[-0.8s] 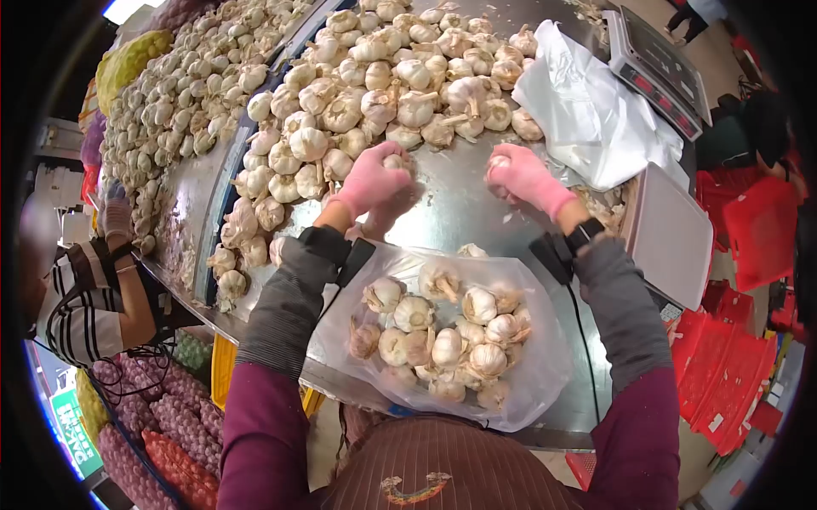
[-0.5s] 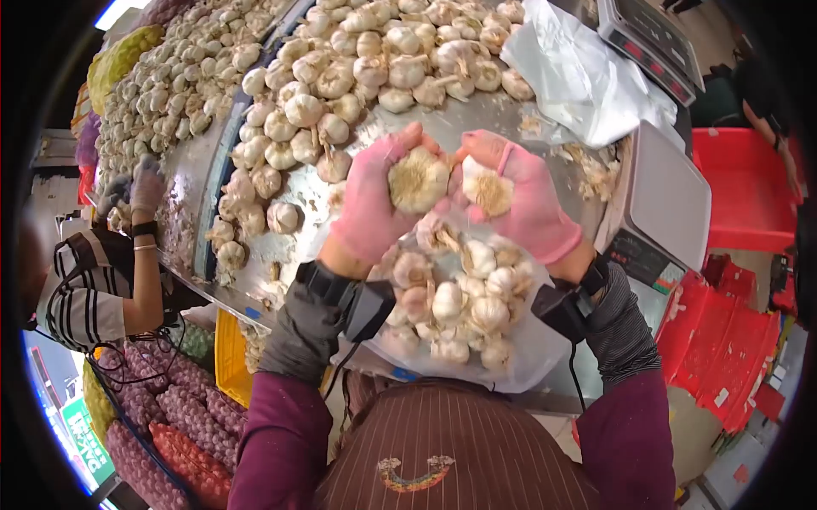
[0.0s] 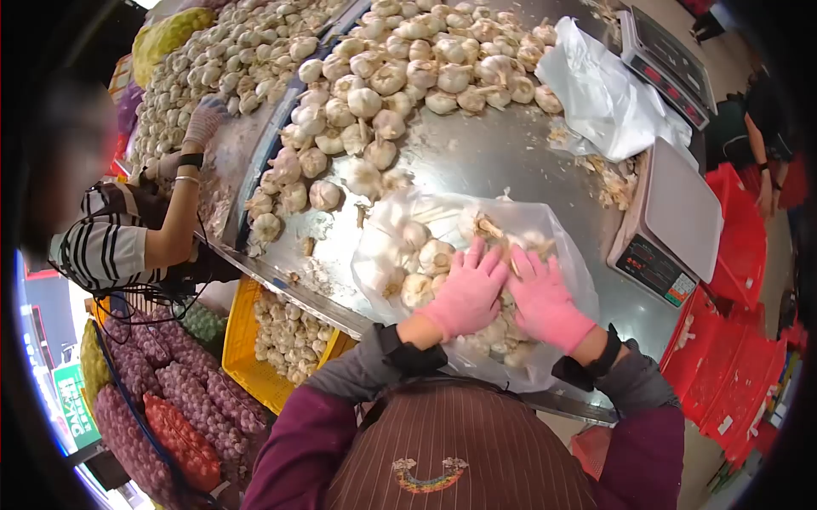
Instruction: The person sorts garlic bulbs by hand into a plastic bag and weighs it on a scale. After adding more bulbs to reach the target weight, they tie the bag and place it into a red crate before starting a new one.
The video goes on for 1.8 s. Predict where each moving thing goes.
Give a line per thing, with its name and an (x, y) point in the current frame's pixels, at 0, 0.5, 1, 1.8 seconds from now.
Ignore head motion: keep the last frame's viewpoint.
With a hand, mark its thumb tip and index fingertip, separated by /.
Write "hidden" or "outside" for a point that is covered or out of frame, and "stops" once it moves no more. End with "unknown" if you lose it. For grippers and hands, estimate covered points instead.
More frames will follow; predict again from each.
white garlic bulb: hidden (365, 196) (384, 239) (337, 159)
white garlic bulb: hidden (366, 159) (422, 208) (382, 157)
left hand: (491, 282)/(501, 245) (370, 211)/(377, 182) (387, 230)/(405, 221) (335, 147)/(351, 142)
right hand: (512, 307)/(508, 273) (364, 168)/(358, 157) (412, 193)/(402, 205) (373, 157)/(365, 162)

